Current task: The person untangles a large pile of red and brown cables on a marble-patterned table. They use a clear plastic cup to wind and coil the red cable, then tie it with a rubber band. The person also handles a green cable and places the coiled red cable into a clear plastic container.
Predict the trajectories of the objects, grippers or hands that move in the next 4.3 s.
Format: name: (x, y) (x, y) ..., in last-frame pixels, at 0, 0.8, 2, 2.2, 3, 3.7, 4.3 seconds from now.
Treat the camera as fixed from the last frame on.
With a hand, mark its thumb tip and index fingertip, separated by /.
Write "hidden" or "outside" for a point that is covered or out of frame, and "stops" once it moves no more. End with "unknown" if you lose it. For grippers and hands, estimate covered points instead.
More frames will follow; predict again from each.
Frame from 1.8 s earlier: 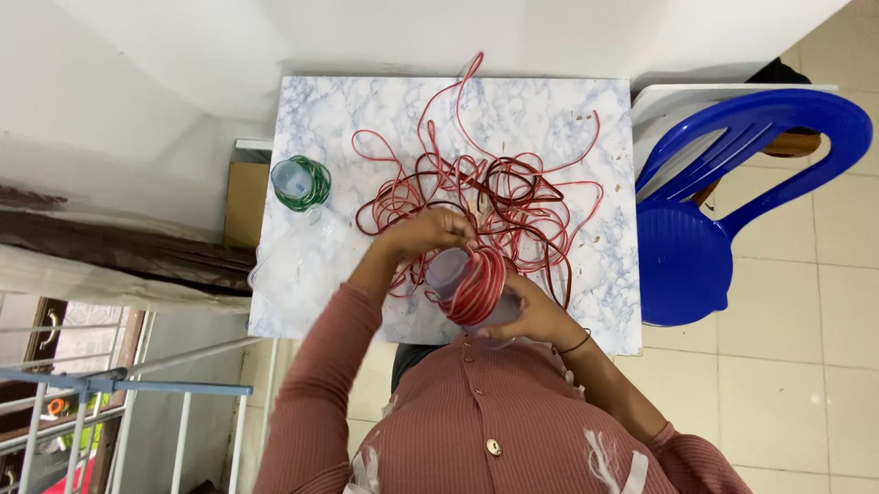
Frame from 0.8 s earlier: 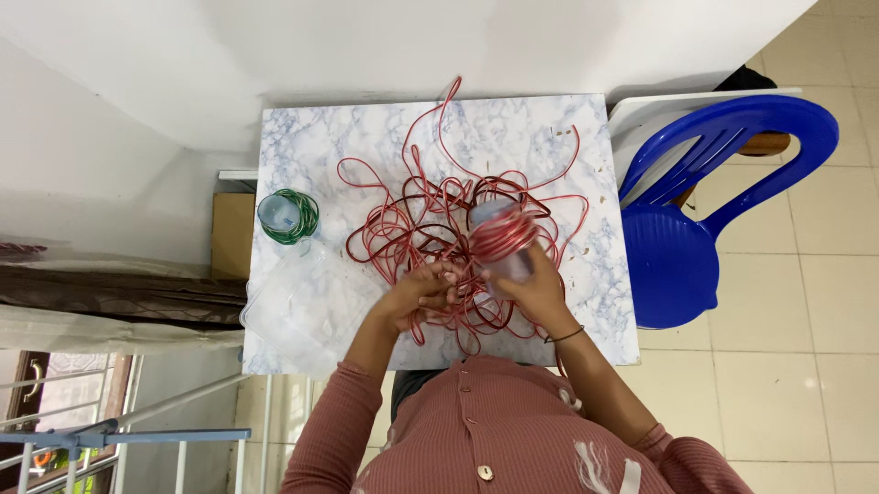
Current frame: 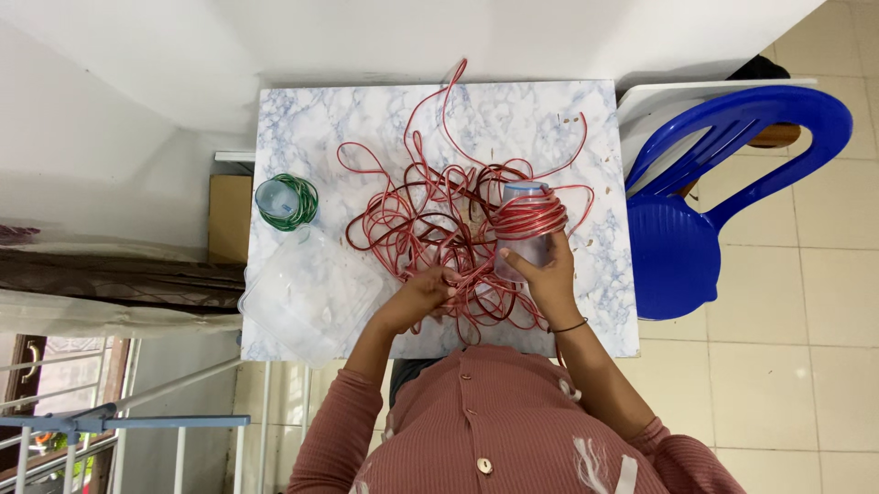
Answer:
clear plastic cup: (526, 231) (586, 213) (574, 217) (595, 204) (480, 256) (493, 274) (576, 221)
red cable: (529, 217) (589, 205) (577, 209) (600, 197) (476, 248) (495, 275) (574, 216)
left hand: (452, 290)/(456, 286) (398, 272)/(413, 265) (460, 279)/(463, 263) (443, 292)/(440, 287) (418, 219)/(446, 218) (457, 221)/(458, 232) (455, 268)/(457, 282)
right hand: (504, 253)/(527, 218) (563, 245)/(586, 219) (549, 257)/(580, 204) (565, 237)/(604, 191) (486, 287)/(484, 255) (497, 332)/(493, 283) (559, 265)/(591, 198)

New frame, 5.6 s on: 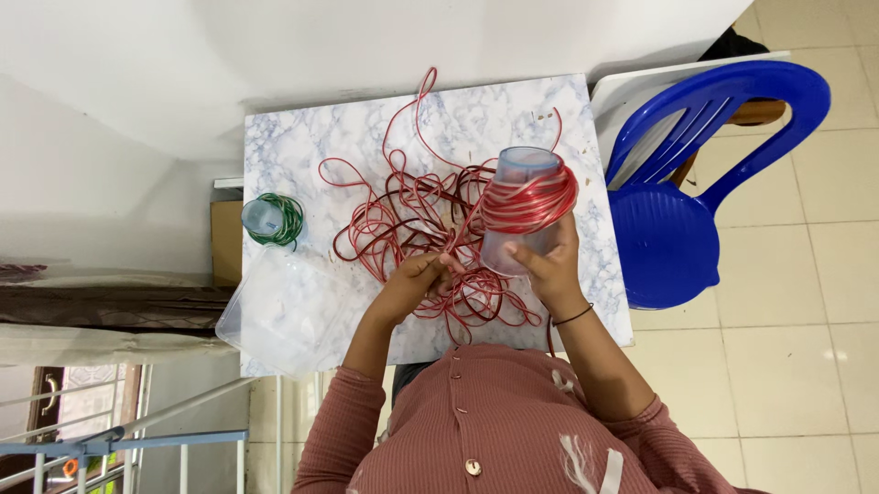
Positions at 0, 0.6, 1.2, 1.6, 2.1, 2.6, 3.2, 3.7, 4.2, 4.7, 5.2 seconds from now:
clear plastic cup: (522, 210) (506, 235) (524, 224) (469, 291) (470, 286) (510, 227) (591, 201) (619, 195) (467, 292) (491, 264) (553, 210)
red cable: (529, 202) (509, 218) (526, 218) (456, 279) (471, 282) (520, 227) (595, 208) (624, 204) (449, 282) (501, 264) (555, 200)
left hand: (446, 256)/(460, 275) (469, 288)/(475, 309) (473, 308)/(474, 302) (460, 263)/(462, 250) (464, 261)/(474, 259) (471, 248)/(469, 241) (468, 262)/(457, 252) (452, 230)/(443, 233) (462, 255)/(452, 249) (466, 282)/(460, 274) (417, 262)/(418, 260)
right hand: (506, 247)/(534, 193) (496, 259)/(515, 218) (509, 253)/(526, 223) (478, 322)/(463, 276) (481, 329)/(469, 271) (509, 281)/(520, 223) (547, 237)/(592, 195) (563, 227)/(618, 197) (475, 317)/(459, 274) (498, 319)/(493, 268) (535, 245)/(553, 215)

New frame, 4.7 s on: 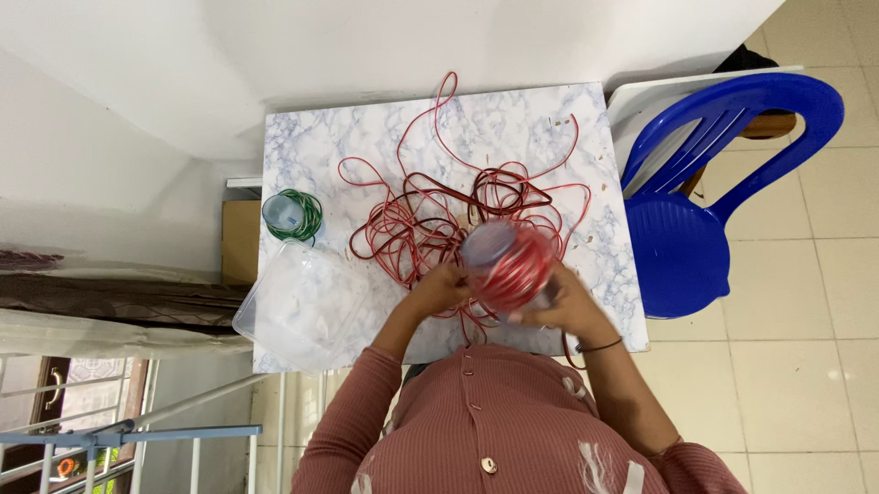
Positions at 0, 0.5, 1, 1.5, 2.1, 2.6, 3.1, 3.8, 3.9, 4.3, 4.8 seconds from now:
clear plastic cup: (507, 269) (568, 217) (457, 310) (501, 280) (562, 225) (491, 259) (484, 308) (475, 314) (483, 299) (564, 218) (524, 229)
red cable: (515, 269) (571, 207) (453, 307) (507, 282) (568, 217) (488, 248) (464, 308) (478, 309) (492, 297) (572, 214) (520, 221)
left hand: (478, 287)/(472, 279) (432, 265)/(432, 263) (475, 249)/(471, 256) (472, 253)/(477, 233) (461, 242)/(453, 241) (479, 291)/(473, 286) (489, 300)/(466, 277) (464, 246)/(466, 255) (456, 244)/(453, 254) (444, 259)/(431, 258) (444, 248)/(428, 243)
right hand: (512, 323)/(509, 272) (549, 252)/(568, 222) (478, 356)/(455, 307) (509, 334)/(505, 264) (537, 260)/(565, 217) (489, 294)/(493, 253) (493, 337)/(486, 307) (504, 353)/(471, 308) (511, 344)/(480, 288) (554, 261)/(567, 208) (507, 261)/(524, 231)

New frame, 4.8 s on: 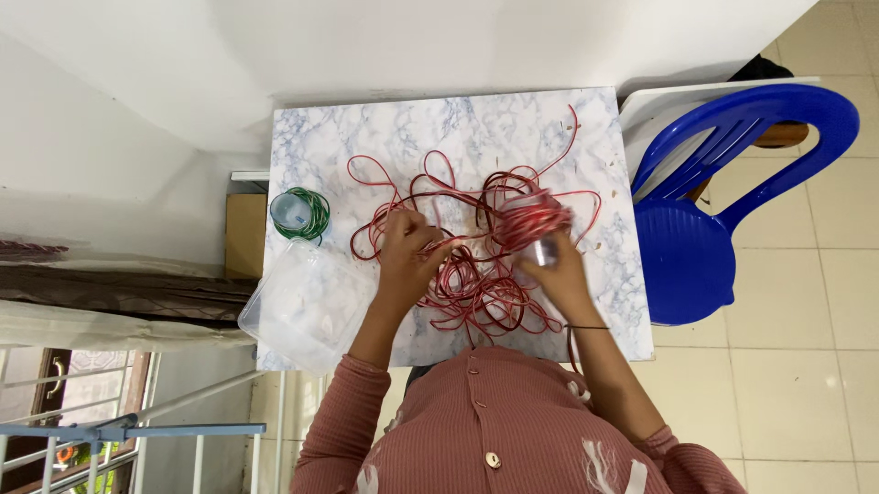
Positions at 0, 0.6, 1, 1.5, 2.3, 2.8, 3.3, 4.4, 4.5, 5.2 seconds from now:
clear plastic cup: (534, 229) (466, 317) (510, 261) (554, 220) (466, 262) (450, 310) (466, 295) (537, 237) (537, 236) (522, 241)
red cable: (532, 221) (463, 313) (514, 258) (560, 212) (460, 253) (443, 303) (472, 292) (543, 222) (543, 221) (523, 226)
left hand: (455, 246)/(439, 240) (455, 262)/(431, 258) (455, 275)/(456, 279) (424, 264)/(425, 253) (428, 230)/(402, 206) (476, 237)/(466, 224) (462, 256)/(470, 251) (457, 281)/(455, 270) (454, 275)/(450, 266) (444, 264)/(436, 252)
right hand: (516, 261)/(534, 231) (493, 351)/(459, 305) (527, 289)/(498, 243) (545, 249)/(563, 206) (472, 298)/(471, 254) (467, 345)/(446, 299) (479, 339)/(467, 292) (533, 256)/(549, 224) (530, 255)/(546, 223) (507, 262)/(523, 231)

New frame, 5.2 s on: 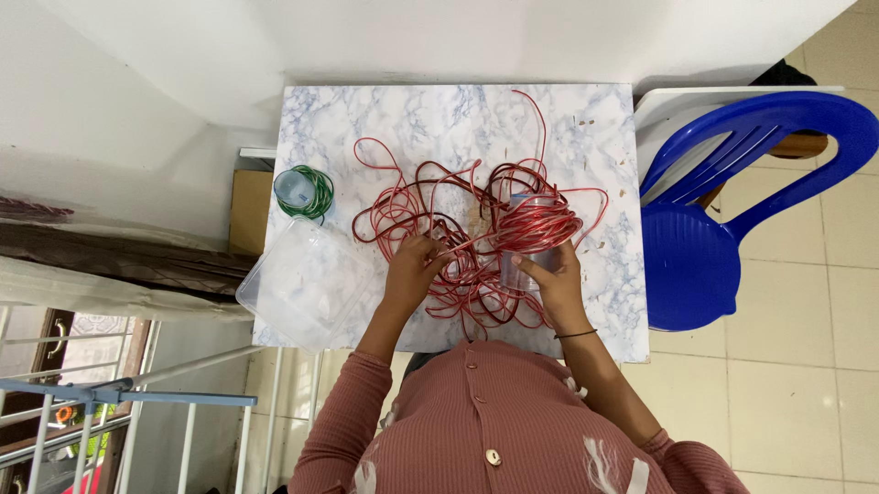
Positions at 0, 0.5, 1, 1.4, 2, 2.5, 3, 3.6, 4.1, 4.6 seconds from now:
clear plastic cup: (532, 239) (526, 242) (530, 229) (494, 263) (480, 301) (536, 248) (569, 209) (473, 304) (556, 229) (516, 247)
red cable: (534, 224) (529, 229) (533, 223) (492, 246) (480, 299) (545, 244) (573, 200) (467, 300) (563, 219) (517, 237)
left hand: (452, 258)/(444, 246) (458, 274)/(455, 268) (478, 293)/(473, 287) (482, 272)/(478, 265) (481, 252)/(480, 247) (474, 237)/(466, 234) (439, 243)/(432, 244) (470, 251)/(467, 255) (459, 264)/(455, 262) (472, 272)/(469, 265)
right hand: (515, 259)/(534, 229) (506, 265)/(524, 237) (516, 263)/(535, 237) (497, 303)/(493, 264) (501, 344)/(481, 297) (530, 292)/(539, 250) (548, 247)/(572, 219) (499, 347)/(475, 303) (540, 258)/(559, 221) (505, 281)/(522, 251)

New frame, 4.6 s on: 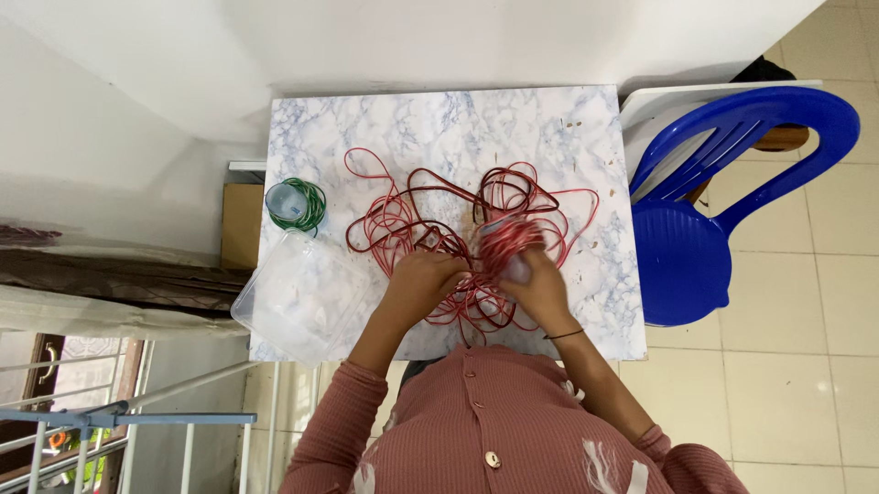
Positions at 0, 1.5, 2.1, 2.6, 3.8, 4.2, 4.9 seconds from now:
clear plastic cup: (510, 250) (469, 280) (467, 271) (472, 274) (470, 289) (476, 279) (511, 173)
red cable: (510, 240) (469, 280) (464, 259) (468, 249) (472, 251) (464, 244) (408, 231)
left hand: (466, 276)/(463, 269) (427, 243)/(463, 252) (475, 296)/(432, 233) (459, 267)/(451, 241) (462, 262)/(449, 239) (461, 254)/(446, 239) (393, 233)/(412, 229)
right hand: (499, 283)/(515, 254) (477, 322)/(470, 272) (475, 281)/(472, 260) (479, 278)/(479, 258) (478, 305)/(495, 222) (466, 278)/(502, 235) (498, 185)/(531, 156)

